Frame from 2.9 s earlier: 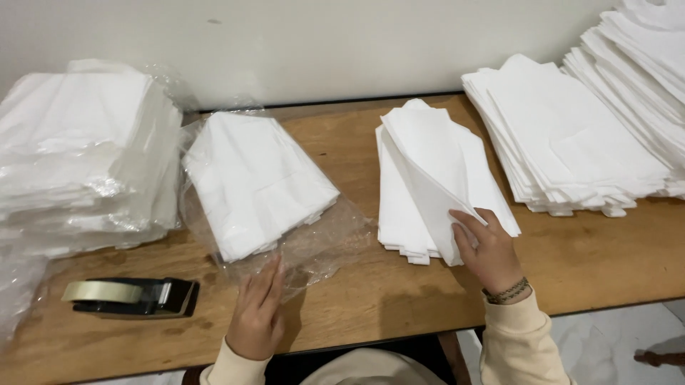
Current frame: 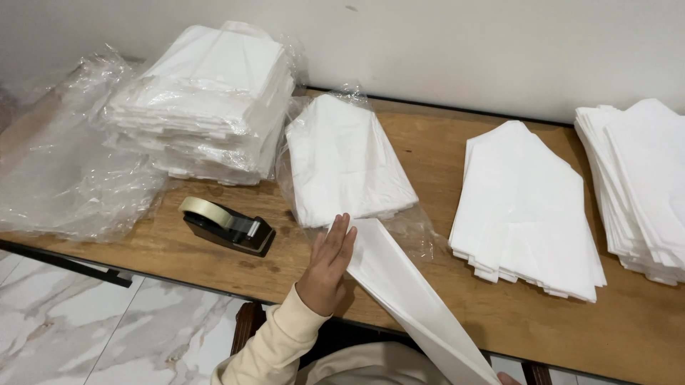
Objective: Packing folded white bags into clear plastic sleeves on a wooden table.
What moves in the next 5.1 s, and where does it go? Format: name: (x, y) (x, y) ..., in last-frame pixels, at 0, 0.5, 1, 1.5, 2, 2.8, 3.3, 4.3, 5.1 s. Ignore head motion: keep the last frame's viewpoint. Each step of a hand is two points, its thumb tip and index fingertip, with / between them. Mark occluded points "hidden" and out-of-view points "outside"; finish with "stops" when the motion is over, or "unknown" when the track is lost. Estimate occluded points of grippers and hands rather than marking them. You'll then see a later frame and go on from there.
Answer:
folded white bag: hidden hidden (374, 259) (343, 197) (340, 178) (344, 197) (348, 187) (347, 174) (355, 168)
left hand: (327, 273)/(354, 232) (330, 270)/(356, 233) (328, 278)/(359, 243) (345, 282)/(365, 251) (326, 286)/(358, 253) (338, 288)/(363, 257) (343, 289)/(364, 258) (424, 251)/(432, 214) (437, 230)/(437, 226)

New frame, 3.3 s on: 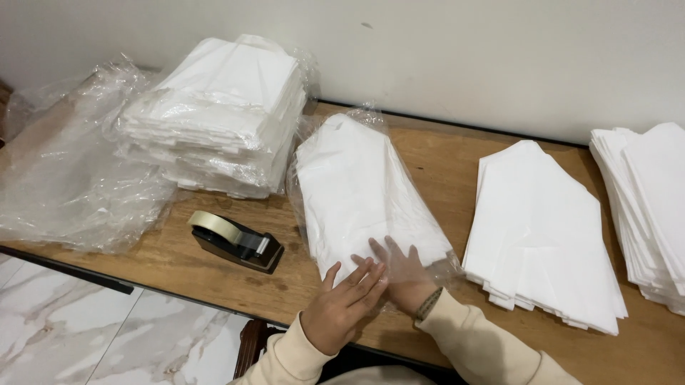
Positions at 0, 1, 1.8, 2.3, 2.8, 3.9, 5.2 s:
folded white bag: (366, 203) (363, 190) (369, 183) (362, 175) stops
clear plastic sleeve with white bags: (366, 203) (363, 205) (371, 202) (367, 192) (370, 188) (378, 188) (378, 188)
left hand: (361, 310)/(385, 280) (444, 272)/(455, 235) (460, 252)/(460, 248) (387, 251)/(383, 258) (348, 237)/(365, 216) (378, 245)/(410, 225) (386, 252)/(408, 232)
right hand: (371, 292)/(353, 255) (441, 218)/(421, 198) (408, 232)/(395, 215) (412, 225)/(394, 201) (401, 225)/(401, 196) (568, 269)/(563, 249) (574, 292)/(604, 326)

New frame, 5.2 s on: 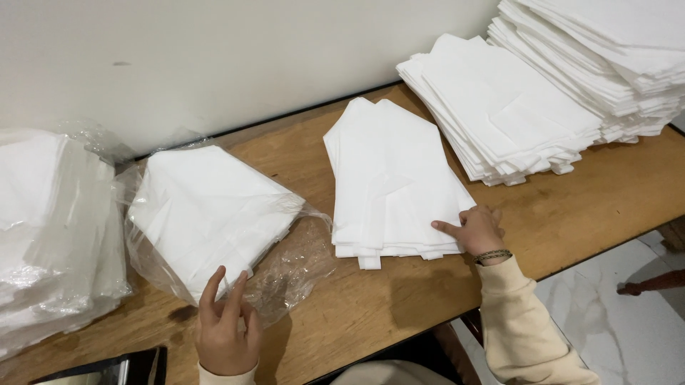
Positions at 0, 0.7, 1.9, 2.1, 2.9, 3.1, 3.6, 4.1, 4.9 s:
folded white bag: (398, 180) (423, 200) (388, 198) (391, 187) (449, 274) (430, 297) (301, 317) (236, 270) (231, 272)
clear plastic sleeve with white bags: (222, 230) (222, 230) (222, 230) (222, 230) (212, 235) (210, 233) (200, 237) (199, 243) (205, 250)
left hand: (239, 304)/(243, 277) (227, 312)/(234, 282) (224, 316)/(229, 286) (220, 316)/(226, 287) (219, 319)/(219, 282) (221, 315)/(214, 277) (222, 316)/(213, 276) (230, 324)/(226, 289) (232, 344)/(233, 303)
right hand: (432, 222)/(465, 236) (488, 229)/(492, 208) (418, 263)/(416, 256) (444, 240)/(441, 226) (559, 303)/(542, 282) (541, 314)/(515, 296) (390, 357)/(363, 336) (308, 313)/(284, 300) (317, 341)/(295, 270)

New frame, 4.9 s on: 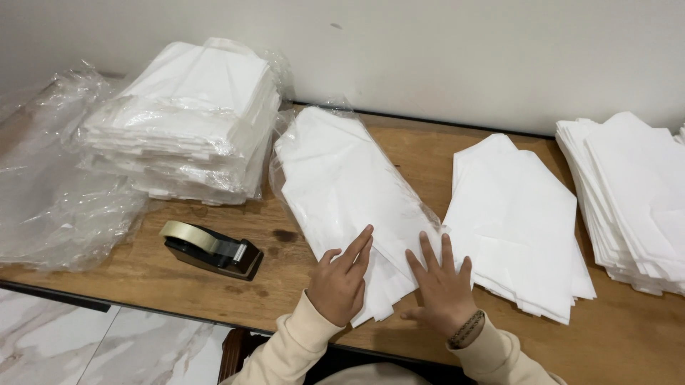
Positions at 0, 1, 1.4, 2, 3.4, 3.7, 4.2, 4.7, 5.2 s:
folded white bag: (359, 222) (346, 191) (343, 179) (336, 162) (340, 170) stops
folded white bag: (514, 230) (514, 230) (514, 230) (514, 230) (514, 230) (517, 223) (527, 233) (524, 230) (466, 226)
clear plastic sleeve with white bags: (348, 195) (348, 193) (349, 192) (346, 180) (355, 189) stops
left hand: (351, 276)/(371, 244) (348, 286)/(369, 254) (344, 289)/(366, 258) (334, 287)/(359, 254) (345, 280)/(359, 250) stops
right hand: (398, 318)/(407, 250) (360, 259)/(350, 224) (359, 249)/(350, 206) (354, 220)/(347, 193) (540, 283)/(577, 294) (537, 287)/(576, 293) (598, 292)/(605, 289) (606, 288)/(582, 265) (499, 282)/(493, 281)

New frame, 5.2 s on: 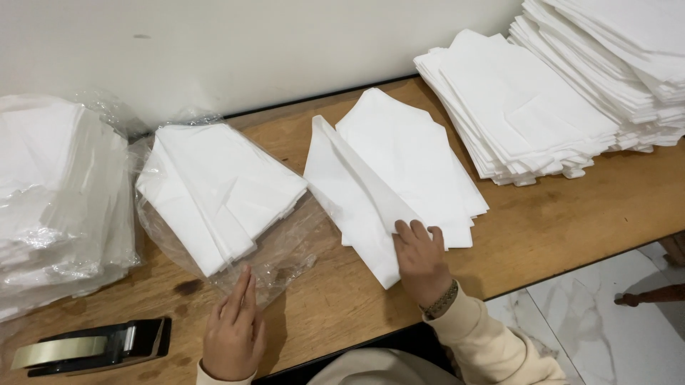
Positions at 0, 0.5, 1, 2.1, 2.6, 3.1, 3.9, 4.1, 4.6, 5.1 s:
folded white bag: (359, 198) (365, 196) (409, 174) (419, 287) (377, 308) (359, 301) (219, 240) (219, 242) (248, 265) (249, 259)
clear plastic sleeve with white bags: (230, 211) (230, 211) (230, 211) (215, 204) (214, 204) (210, 208) (215, 223) (216, 222) (220, 227) (218, 229)
left hand: (255, 312)/(254, 277) (251, 310)/(252, 279) (252, 314)/(253, 280) (228, 276)/(231, 228) (218, 275)/(220, 226) (220, 278)/(216, 232) (237, 315)/(238, 279) (239, 327)/(241, 293) (227, 341)/(233, 301) (228, 341)/(233, 304)
right hand: (403, 240)/(398, 240) (392, 264)/(391, 249) (423, 211)/(426, 201) (566, 302)/(534, 285) (485, 332)/(451, 315) (460, 330)/(445, 309) (295, 296)/(274, 273) (268, 301)/(260, 266) (328, 252)/(308, 242) (315, 297)/(318, 296)

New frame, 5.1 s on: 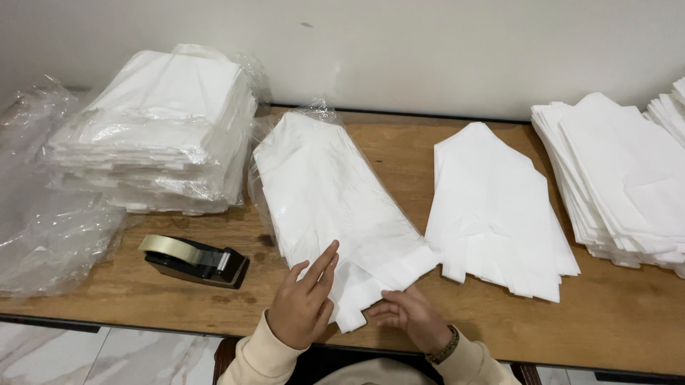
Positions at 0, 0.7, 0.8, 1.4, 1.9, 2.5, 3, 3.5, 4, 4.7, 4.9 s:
folded white bag: (345, 233) (329, 193) (328, 188) (321, 170) (321, 172) (326, 175) stops
folded white bag: (495, 211) (495, 211) (495, 211) (495, 211) (495, 211) (495, 211) (495, 211) (496, 213) (502, 226) (514, 223) (510, 219)
right hand: (387, 290)/(388, 291) (347, 233)/(339, 250) (348, 230)/(336, 245) (335, 206)/(332, 217) (333, 215)/(329, 216) (375, 267)/(365, 246) (533, 272)/(551, 267) (518, 282)/(568, 268) (563, 282)/(602, 297) (583, 273)/(580, 259) (542, 269)/(577, 253)

